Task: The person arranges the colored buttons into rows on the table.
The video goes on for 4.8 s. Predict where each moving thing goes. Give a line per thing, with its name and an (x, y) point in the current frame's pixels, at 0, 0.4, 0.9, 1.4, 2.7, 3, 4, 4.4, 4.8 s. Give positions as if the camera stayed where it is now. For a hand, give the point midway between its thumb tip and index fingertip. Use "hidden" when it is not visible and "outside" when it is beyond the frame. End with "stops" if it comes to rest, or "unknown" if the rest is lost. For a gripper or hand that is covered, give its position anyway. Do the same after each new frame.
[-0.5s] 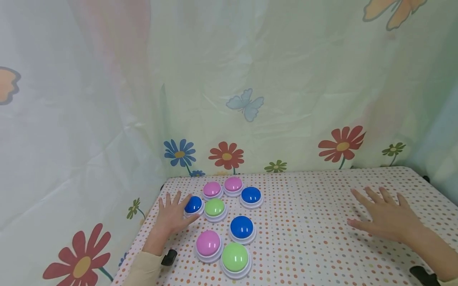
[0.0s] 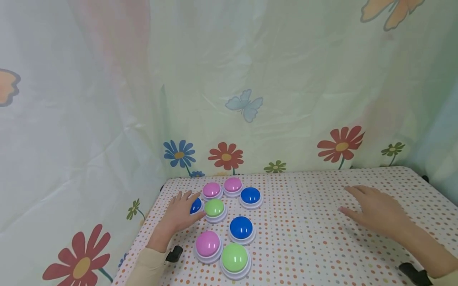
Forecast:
blue dome button with white base: (250, 196) (250, 196) (250, 196) (250, 196) (250, 196) (250, 196) (252, 195) (258, 188) (264, 182)
left hand: (213, 203) (222, 201) (230, 200) (237, 199) (253, 194) (255, 196) (259, 193) (265, 186) (270, 181)
right hand: (352, 200) (337, 197) (314, 197) (293, 197) (266, 196) (264, 196) (265, 193) (271, 186) (277, 180)

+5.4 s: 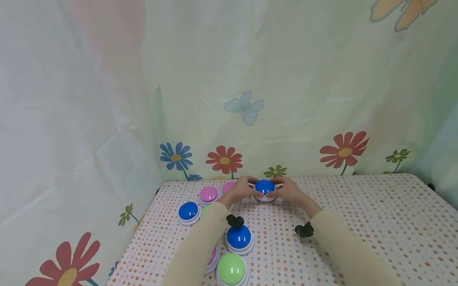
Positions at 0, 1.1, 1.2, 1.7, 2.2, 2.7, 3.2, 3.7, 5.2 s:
blue dome button with white base: (239, 238) (239, 238) (239, 238) (239, 238) (239, 238) (239, 238) (239, 237) (239, 236) (248, 217)
left hand: (272, 187) (270, 190) (270, 190) (268, 183) (262, 192) (248, 213) (244, 222) (244, 231) (256, 214)
right hand: (277, 187) (276, 189) (276, 189) (275, 188) (270, 200) (265, 226) (257, 234) (253, 235) (260, 214)

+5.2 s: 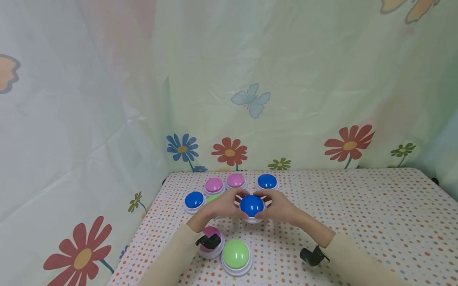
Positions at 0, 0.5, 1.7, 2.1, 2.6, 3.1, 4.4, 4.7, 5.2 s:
blue dome button with white base: (252, 207) (272, 177) (290, 171) (292, 176) (291, 179) (291, 181) stops
left hand: (260, 205) (280, 177) (297, 170) (299, 175) (298, 178) (299, 180) stops
right hand: (264, 204) (284, 176) (300, 170) (302, 174) (302, 176) (303, 178) stops

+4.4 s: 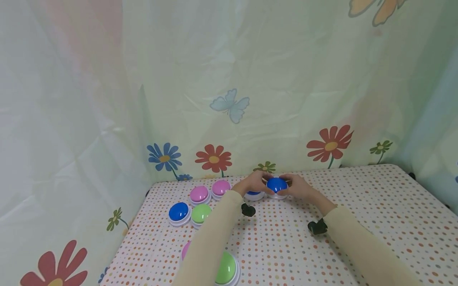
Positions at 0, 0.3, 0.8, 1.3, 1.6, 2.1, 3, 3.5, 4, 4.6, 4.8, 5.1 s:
left hand: (285, 185) (284, 185) (284, 186) (285, 186) (285, 186) (284, 185) (265, 191) (247, 220) (234, 237) (231, 236) (233, 238) (234, 239)
right hand: (288, 184) (288, 184) (288, 184) (288, 185) (289, 185) (289, 184) (281, 189) (268, 216) (246, 240) (233, 262) (233, 265) (232, 268)

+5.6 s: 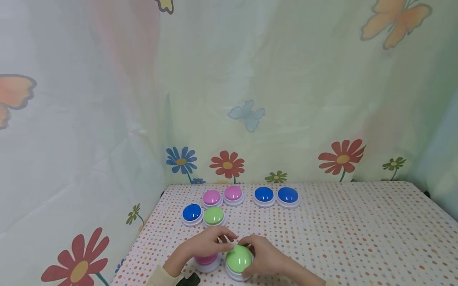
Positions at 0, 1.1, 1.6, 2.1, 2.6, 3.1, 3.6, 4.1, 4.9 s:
green dome button with white base: (239, 261) (245, 252) (246, 246) (254, 228) (272, 207) (286, 195) (296, 188) (305, 188) (319, 190)
left hand: (246, 242) (254, 251) (256, 245) (263, 228) (281, 208) (295, 194) (304, 186) (312, 187) (324, 189)
right hand: (248, 261) (255, 252) (257, 245) (264, 228) (282, 207) (295, 194) (306, 186) (315, 185) (326, 187)

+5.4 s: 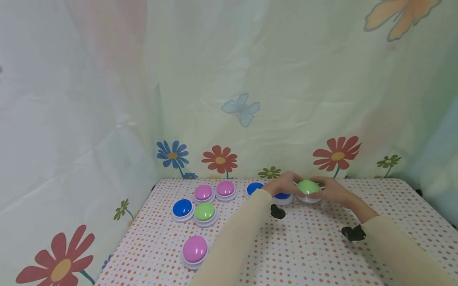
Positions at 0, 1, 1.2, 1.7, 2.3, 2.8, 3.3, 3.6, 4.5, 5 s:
left hand: (315, 189) (312, 192) (312, 192) (313, 193) (312, 192) (305, 184) (282, 181) (264, 186) (203, 226) (183, 231)
right hand: (317, 187) (316, 190) (316, 191) (317, 192) (316, 192) (316, 192) (309, 193) (295, 204) (246, 231) (223, 243)

